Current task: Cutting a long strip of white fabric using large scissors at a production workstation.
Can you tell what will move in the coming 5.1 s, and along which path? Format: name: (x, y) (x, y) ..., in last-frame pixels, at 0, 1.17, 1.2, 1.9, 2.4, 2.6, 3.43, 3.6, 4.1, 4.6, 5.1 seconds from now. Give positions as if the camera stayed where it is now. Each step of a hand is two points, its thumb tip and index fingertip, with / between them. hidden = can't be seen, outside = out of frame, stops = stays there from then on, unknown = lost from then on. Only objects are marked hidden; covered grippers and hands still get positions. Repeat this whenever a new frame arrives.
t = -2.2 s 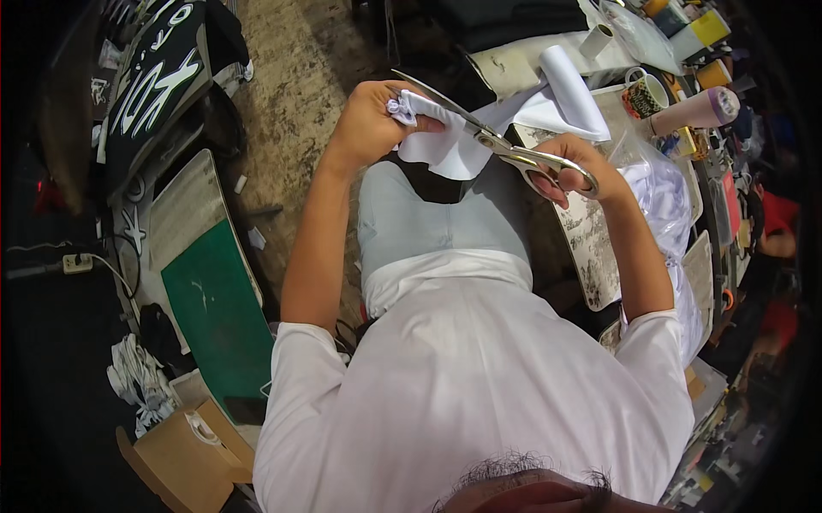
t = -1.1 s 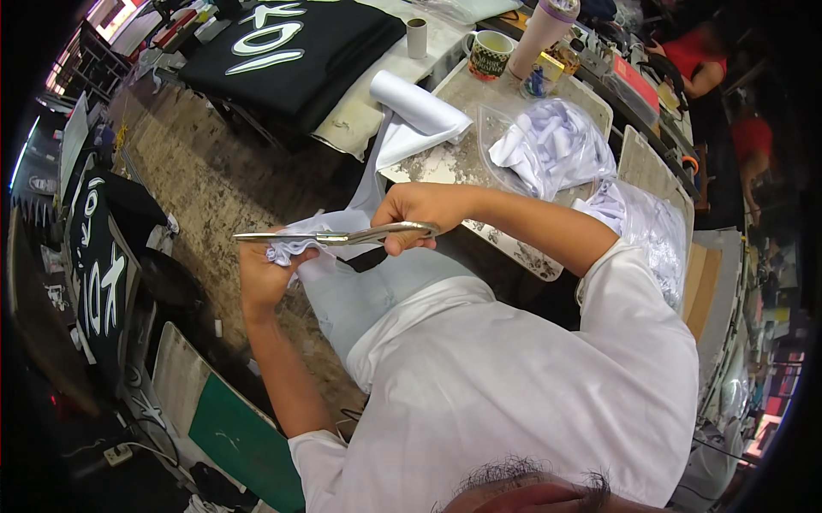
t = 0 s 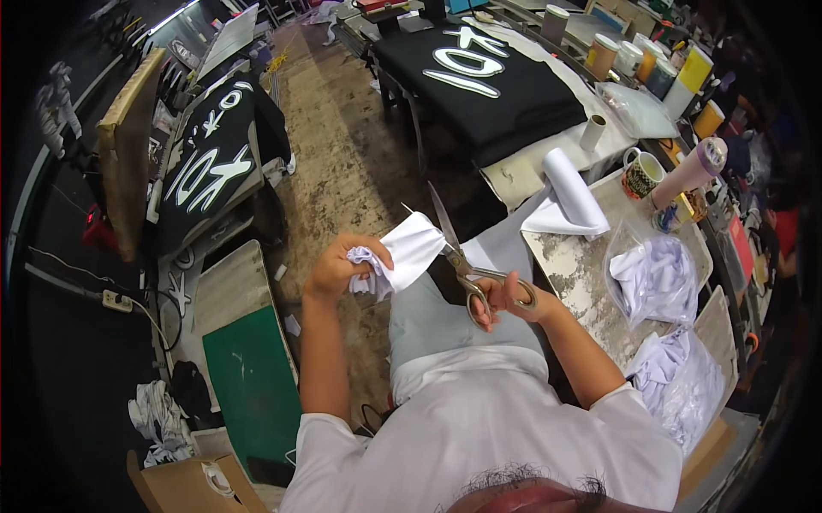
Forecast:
large metal scissors: (460, 263) (483, 244) (483, 245) (490, 253) (505, 248) (506, 255) (497, 258) (491, 258) (494, 268) (490, 265) (480, 264)
long white fabric strip with rolled end: (491, 246) (494, 231) (495, 231) (498, 229) (511, 228) (510, 226) (503, 228) (499, 231) (500, 232) (499, 236) (495, 237)
bunch of white fabric pieces: (369, 271) (390, 231) (395, 230) (407, 245) (416, 247) (419, 244) (426, 235) (425, 236) (429, 242) (428, 240) (432, 246)
left hand: (367, 274)/(387, 260) (404, 196)/(405, 209) (415, 195)/(412, 207) (440, 237)/(438, 226) (450, 248)/(451, 210) (449, 259)/(455, 224) (456, 250)/(456, 233) (455, 248)/(454, 232) (455, 254)/(456, 240) stops
right hand: (522, 272)/(483, 311) (534, 273)/(518, 288) (532, 275)/(518, 290) (541, 275)/(528, 295) (578, 259)/(549, 290) (581, 260)/(540, 291) (564, 272)/(543, 293) (544, 282)/(543, 294) (561, 286)/(525, 303) (548, 291)/(540, 304) (530, 294)/(530, 305)

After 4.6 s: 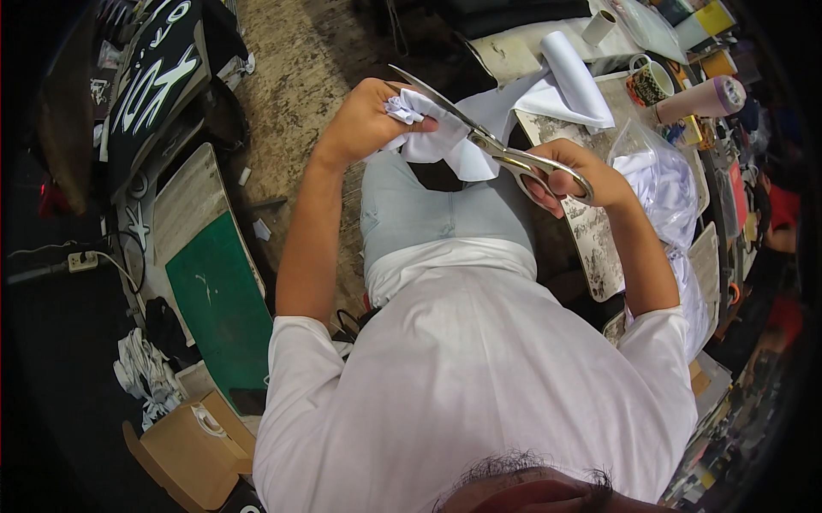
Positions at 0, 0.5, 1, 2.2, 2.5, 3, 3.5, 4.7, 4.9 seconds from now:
large metal scissors: (485, 140) (473, 138) (460, 132) (433, 66) (421, 71) (432, 38) (463, 33) (457, 10) (469, 6)
long white fabric strip with rolled end: (495, 109) (490, 110) (490, 109) (505, 91) (505, 98) (510, 91) (460, 102) (444, 90) (446, 94)
bunch of white fabric pieces: (403, 112) (409, 118) (413, 118) (399, 117) (398, 126) (380, 105) (318, 131) (351, 73) (348, 72)
left hand: (434, 127)/(435, 113) (435, 131)/(441, 117) (432, 137)/(438, 119) (413, 115)/(416, 103) (412, 109)/(415, 85) (351, 75)/(389, 58) (262, 97)/(287, 114) (385, 40)/(377, 30) (378, 41)/(368, 33)
right hand: (567, 178)/(543, 196) (544, 179)/(532, 195) (521, 167)/(518, 189) (436, 141)/(430, 110) (423, 132)/(427, 119) (409, 125)/(419, 105) (449, 116)/(453, 99) (436, 51)/(441, 42) (443, 39)/(449, 32)

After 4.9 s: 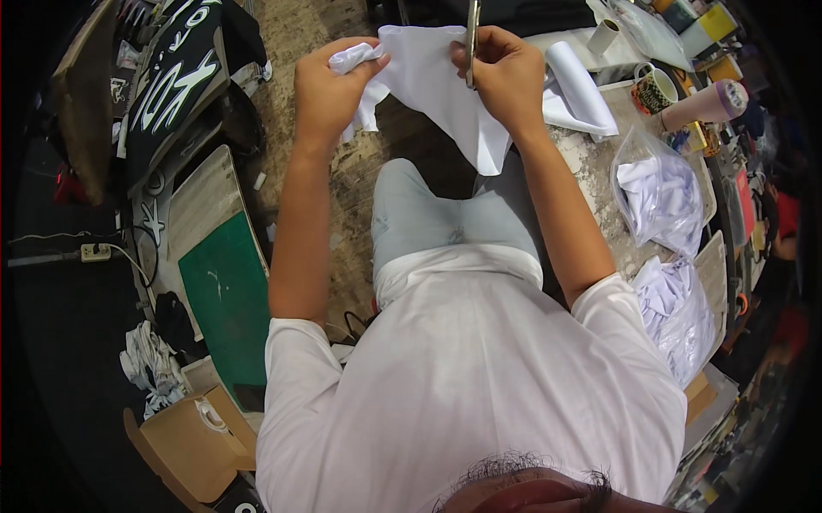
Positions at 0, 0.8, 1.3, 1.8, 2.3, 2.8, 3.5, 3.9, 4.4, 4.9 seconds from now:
large metal scissors: (473, 19) (440, 80) (389, 154) (375, 138) (420, 81) (398, 85) (410, 139) (421, 153) (423, 136) (366, 98)
long white fabric strip with rolled end: (452, 103) (430, 128) (452, 149) (466, 173) (486, 123) (496, 132) (499, 139) (504, 157) (505, 143) (490, 138)
bunch of white fabric pieces: (361, 81) (325, 157) (328, 192) (350, 188) (365, 184) (352, 194) (630, 174) (670, 195) hidden hidden
left hand: (388, 52)/(380, 44) (325, 122)/(335, 112) (339, 166)/(331, 159) (370, 157)/(369, 151) (386, 165)/(386, 155) (353, 150)/(363, 150) (639, 175)/(637, 155) (658, 201)/(674, 154) (426, 220)/(466, 183) (393, 163)/(388, 155)
right hand: (449, 50)/(455, 44) (460, 150)/(451, 139) (424, 199)/(418, 178) (414, 183)/(405, 174) (418, 153)/(417, 135) (415, 143)/(425, 135) (423, 182)/(426, 181) (434, 192)/(436, 179) (438, 175)/(441, 168) (391, 151)/(404, 138)

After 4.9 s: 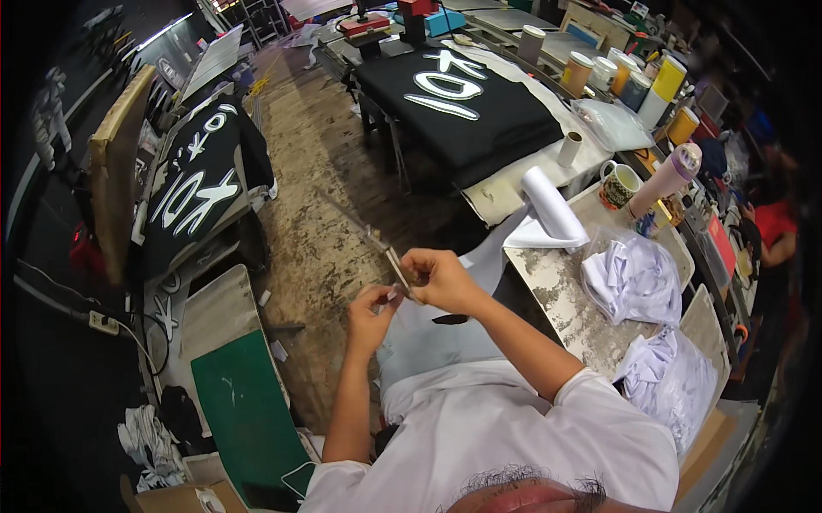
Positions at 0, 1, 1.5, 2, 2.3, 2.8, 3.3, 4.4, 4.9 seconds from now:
large metal scissors: (378, 242) (437, 172) (384, 242) (376, 276) (378, 282) (394, 233) (377, 233) (432, 275) (433, 301)
long white fabric strip with rolled end: (480, 269) (447, 304) (430, 298) (477, 273) (470, 265) (462, 299) (452, 303) (426, 286) (432, 281)
left hand: (400, 295)/(395, 289) (375, 310)/(381, 302) (389, 302)/(396, 287) (386, 296)/(401, 290) (393, 301)/(402, 293) (396, 317)/(390, 303) (387, 300)/(386, 290) (337, 348)/(334, 342) (321, 352)/(306, 335)
right hand: (399, 288)/(410, 276) (435, 216)/(440, 208) (422, 285)/(414, 267) (420, 303)/(411, 288) (420, 314)/(408, 300) (412, 285)/(415, 274) (401, 283)/(399, 269) (442, 311)/(455, 310) (448, 339)/(462, 333)

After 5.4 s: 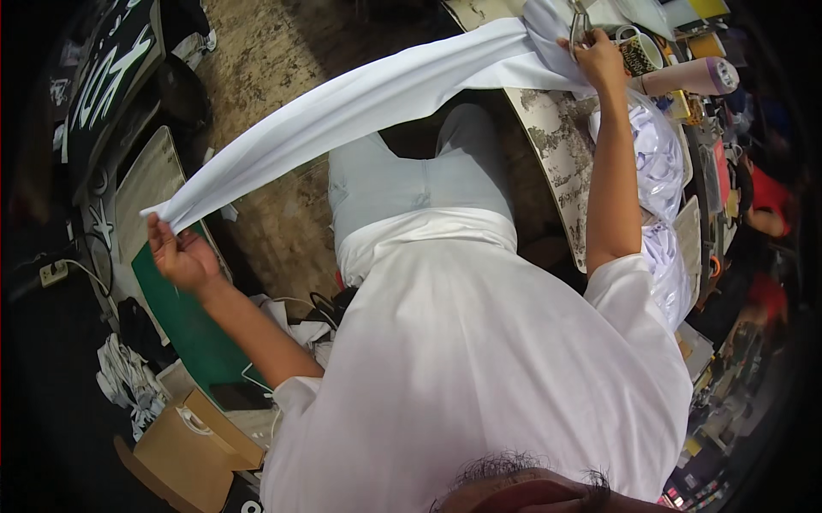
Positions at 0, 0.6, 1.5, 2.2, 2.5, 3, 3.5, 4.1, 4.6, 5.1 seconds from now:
large metal scissors: (578, 18) (555, 29) (341, 67) (354, 86) (391, 88) (374, 100) (278, 79) (293, 32) (285, 25) (274, 30)
long white fabric strip with rolled end: (398, 90) (383, 82) (340, 137) (341, 139) (345, 143) (347, 142) (344, 147) (387, 132) (387, 122) (385, 123)
left hand: (160, 222)/(151, 208) (75, 323)/(64, 328) (178, 218)/(152, 187) (154, 234)/(129, 199) (166, 220)/(143, 193) (170, 227)/(138, 184) (182, 228)/(148, 174) (292, 137)/(302, 111) (287, 128)/(296, 107) (270, 119)/(280, 114)
right hand: (558, 39)/(587, 37) (526, 44)/(576, 44) (383, 100)/(374, 88) (383, 109)/(379, 99) (416, 123)/(416, 117) (394, 130)/(399, 122) (309, 136)/(310, 118) (329, 80)/(314, 67) (326, 75)/(307, 60) (313, 80)/(296, 63)

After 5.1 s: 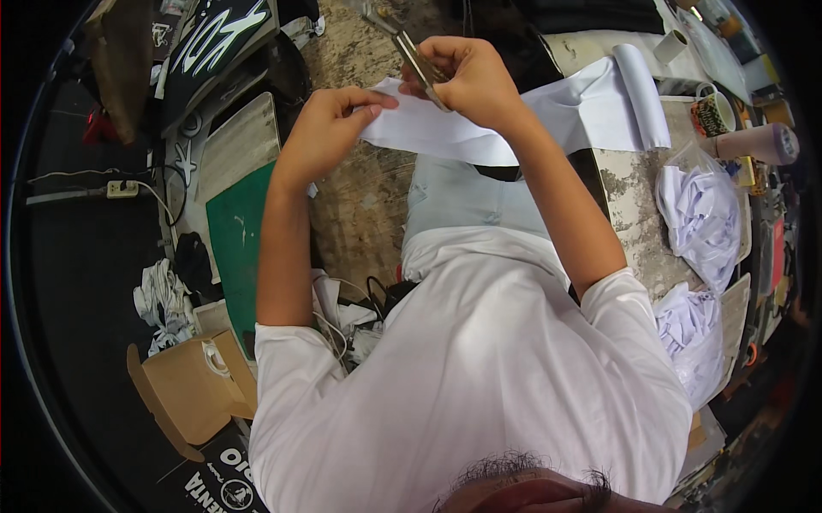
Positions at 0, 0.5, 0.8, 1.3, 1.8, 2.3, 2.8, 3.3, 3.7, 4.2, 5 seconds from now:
large metal scissors: (392, 32) (369, 58) (376, 56) (412, 90) (415, 80) (385, 24) (430, 14) (423, 12) (396, 18) (422, 24) (488, 133)
long white fabric strip with rolled end: (475, 136) (527, 123) (529, 119) (477, 154) (479, 150) (516, 127) (492, 142) (504, 148) (501, 145) (507, 148) (506, 128)
left hand: (376, 108)/(385, 106) (374, 78)/(379, 98) (374, 83)/(369, 85) (335, 123)/(341, 101) (312, 129)/(322, 81) (351, 106)/(376, 66) (355, 96)/(391, 77) (390, 87)/(392, 72) (401, 84)/(398, 70) (404, 76)/(396, 70) (361, 69)/(365, 58)
right hand: (420, 84)/(407, 65) (400, 102)/(397, 82) (398, 106)/(393, 88) (410, 128)/(412, 110) (424, 124)/(453, 112) (397, 84)/(399, 61) (413, 55)/(425, 49) (422, 60)/(430, 52) (413, 80)/(414, 67) (421, 88)/(427, 76) (573, 153)/(499, 202)

